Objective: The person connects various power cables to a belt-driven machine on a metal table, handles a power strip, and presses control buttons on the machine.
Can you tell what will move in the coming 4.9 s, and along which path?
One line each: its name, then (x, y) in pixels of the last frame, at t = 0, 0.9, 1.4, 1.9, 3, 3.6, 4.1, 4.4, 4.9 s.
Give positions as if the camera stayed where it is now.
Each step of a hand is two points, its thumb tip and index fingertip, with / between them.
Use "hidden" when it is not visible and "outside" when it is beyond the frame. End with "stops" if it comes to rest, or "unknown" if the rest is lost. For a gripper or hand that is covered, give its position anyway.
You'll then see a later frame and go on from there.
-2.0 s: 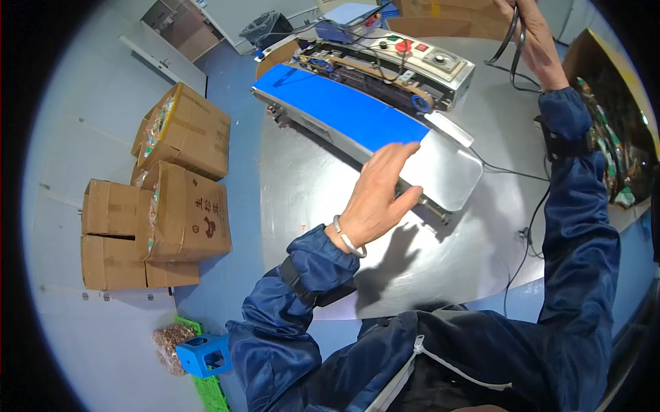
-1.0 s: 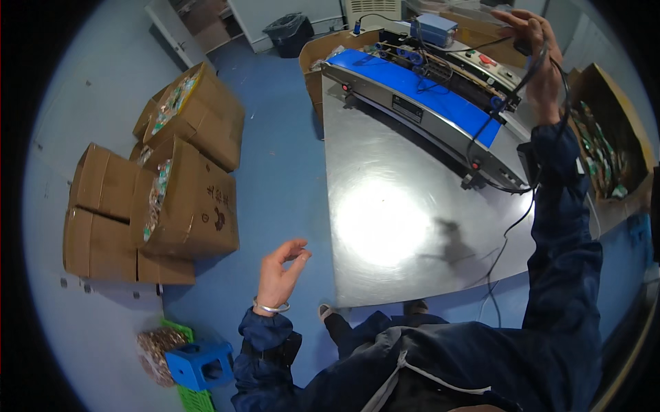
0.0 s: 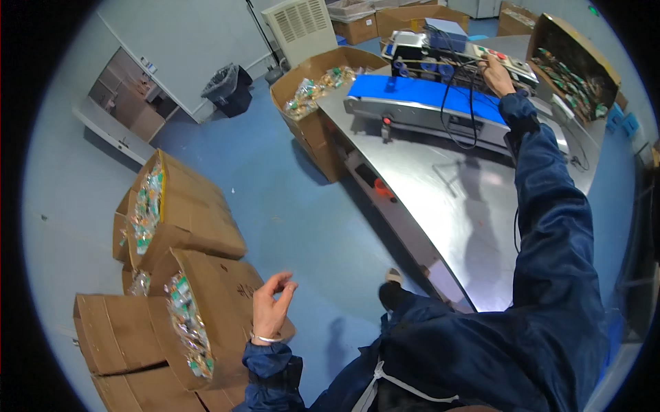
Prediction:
light blue control box: (445, 35) (445, 35) (445, 35) (445, 35) (445, 35) (440, 30) (427, 8) (410, 22) (419, 32)
black control box cable bundle: (466, 88) (470, 93) outside outside outside (425, 36) (413, 9) (406, 14) (428, 23)
left hand: (292, 287)/(291, 277) (282, 105)/(287, 104) (312, 68)/(318, 68) (351, 46)/(361, 45) outside (438, 25)/(437, 35) (433, 0)/(440, 8) (428, 11)/(432, 21) (446, 25)/(448, 34)
right hand: (478, 60)/(480, 55) (479, 92)/(484, 86) outside outside outside (397, 53)/(407, 40) (401, 67)/(411, 59) (402, 65)/(410, 58) (396, 85)/(407, 77)

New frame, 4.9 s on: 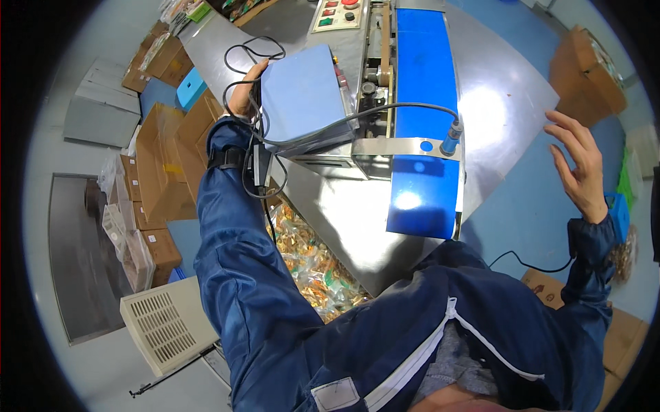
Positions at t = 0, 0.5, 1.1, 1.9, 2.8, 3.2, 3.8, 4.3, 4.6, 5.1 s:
band sealing machine with blue conveyor belt: (386, 98) (386, 98) (386, 98) (384, 86) (381, 90) (407, 81) (420, 48) (404, 36) (403, 25) (414, 39)
black control box cable bundle: (247, 93) (180, 102) (272, 79) stops
left hand: (263, 60)/(276, 65) (169, 69)/(184, 69) (249, 82)/(252, 96) (361, 216)/(366, 211) (373, 209)/(384, 211) (431, 200)/(442, 198) (483, 215)/(481, 209) unknown
right hand: (559, 148)/(550, 130) (559, 145)/(550, 129) (569, 176)/(563, 159) (493, 144)/(486, 131) (494, 193)/(480, 185) (516, 176)/(494, 165) (575, 112)/(557, 110) (562, 102)/(547, 109) (561, 97)/(546, 105) (549, 62)/(534, 70)

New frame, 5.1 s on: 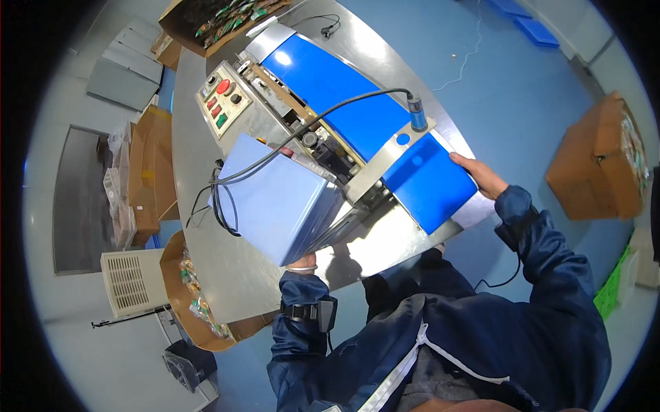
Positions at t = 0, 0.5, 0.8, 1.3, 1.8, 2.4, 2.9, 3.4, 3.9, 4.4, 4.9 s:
band sealing machine with blue conveyor belt: (309, 126) (339, 136) (347, 124) (349, 122) (346, 136) (362, 150) (379, 113) stops
open cardboard box of snack packets: (196, 299) (196, 299) (196, 299) (196, 299) (196, 299) (196, 299) (196, 299) (196, 299) (206, 305) (214, 317) (244, 346)
right hand: (453, 156)/(443, 161) (470, 205)/(458, 210) (471, 194)/(458, 198) (456, 175)/(446, 178) (456, 176)/(445, 177) (462, 179)/(450, 183) (514, 205)/(507, 209) (422, 256)/(424, 257) (406, 298)/(409, 293) (400, 294)/(402, 287) (432, 275)/(432, 274)

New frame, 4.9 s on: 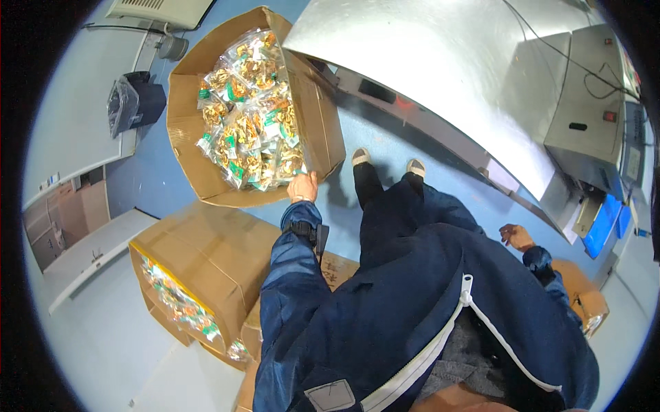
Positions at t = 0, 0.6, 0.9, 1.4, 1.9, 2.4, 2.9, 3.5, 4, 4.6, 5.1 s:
band sealing machine with blue conveyor belt: (596, 118) (596, 118) (596, 118) (596, 118) (596, 118) (596, 118) (596, 118) (596, 118) (596, 118) (596, 118) (531, 173)
open cardboard box of snack packets: (253, 113) (288, 162) (316, 182) (380, 216) (393, 245) (388, 255) (391, 245) (402, 258) (411, 264) (456, 306) (456, 306)
left hand: (314, 173)/(306, 184) (376, 188)/(367, 195) (406, 207)/(396, 213) (466, 234)/(458, 238) (467, 266)/(462, 266) (465, 281)/(457, 275) (374, 304)/(361, 317) (363, 293)/(359, 296) (360, 291)/(356, 294) (459, 301)/(456, 289) (482, 290)/(482, 280)
right hand: (503, 236)/(499, 234) (524, 253)/(521, 248) (544, 264)/(541, 259) (545, 269)/(542, 266) (534, 268)/(531, 264) (528, 271)/(526, 265) (501, 268)/(500, 260) (461, 268)/(464, 270) (459, 268)/(461, 268) (528, 245)/(527, 242) (602, 203)/(603, 197)

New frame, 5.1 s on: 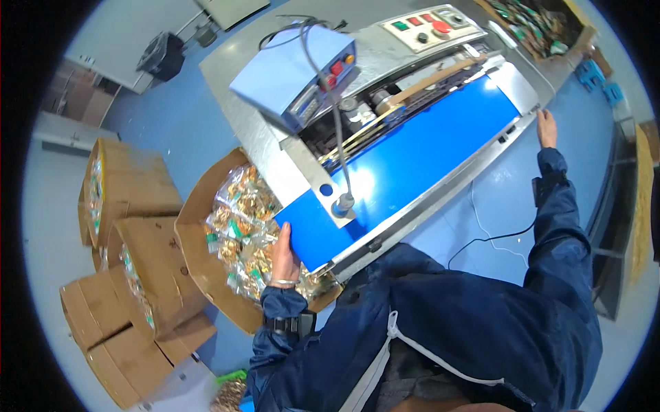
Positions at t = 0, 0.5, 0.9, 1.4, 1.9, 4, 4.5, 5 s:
band sealing machine with blue conveyor belt: (402, 118) (400, 136) (409, 133) (397, 141) (382, 129) (426, 88) stops
black power plug with cord: hidden hidden hidden hidden hidden (528, 76) (515, 78) (529, 39)
left hand: (286, 223)/(298, 219) (279, 218)/(296, 221) (288, 212)/(298, 220) (276, 229)/(286, 235) (271, 221)/(279, 224) (536, 150)/(527, 152) (511, 89)/(504, 97) (522, 59)/(517, 57)
right hand: (537, 106)/(543, 106) (527, 70)/(520, 61) (524, 70)/(519, 62) (512, 61)/(515, 70) (513, 60)/(515, 71) (579, 171)/(576, 171) (578, 106)/(573, 98) (560, 64)/(554, 58)

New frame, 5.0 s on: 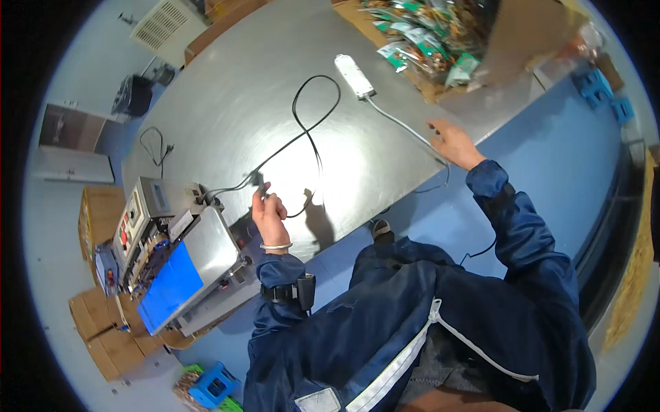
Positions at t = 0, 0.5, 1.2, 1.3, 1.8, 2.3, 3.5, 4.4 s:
black power plug with cord: (258, 182) (336, 303) (345, 348) (345, 354) (369, 394) (358, 405) outside outside
white power strip: (354, 76) (351, 68) (336, 244) (343, 265) (355, 333) (365, 346) (383, 350) (387, 362)
left hand: (274, 195)/(276, 187) (341, 318)/(353, 320) (351, 345)/(347, 340) (350, 338)/(346, 330) (366, 362)/(355, 360) (354, 374)/(344, 377) (339, 405)/(329, 392) (359, 384)/(344, 388)
right hand: (431, 139)/(427, 124) (353, 89)/(354, 63) (357, 221)/(323, 232) (351, 243)/(330, 266) (360, 309)/(347, 328) (366, 322)/(355, 339) (380, 329)/(369, 344) (388, 344)/(368, 348)

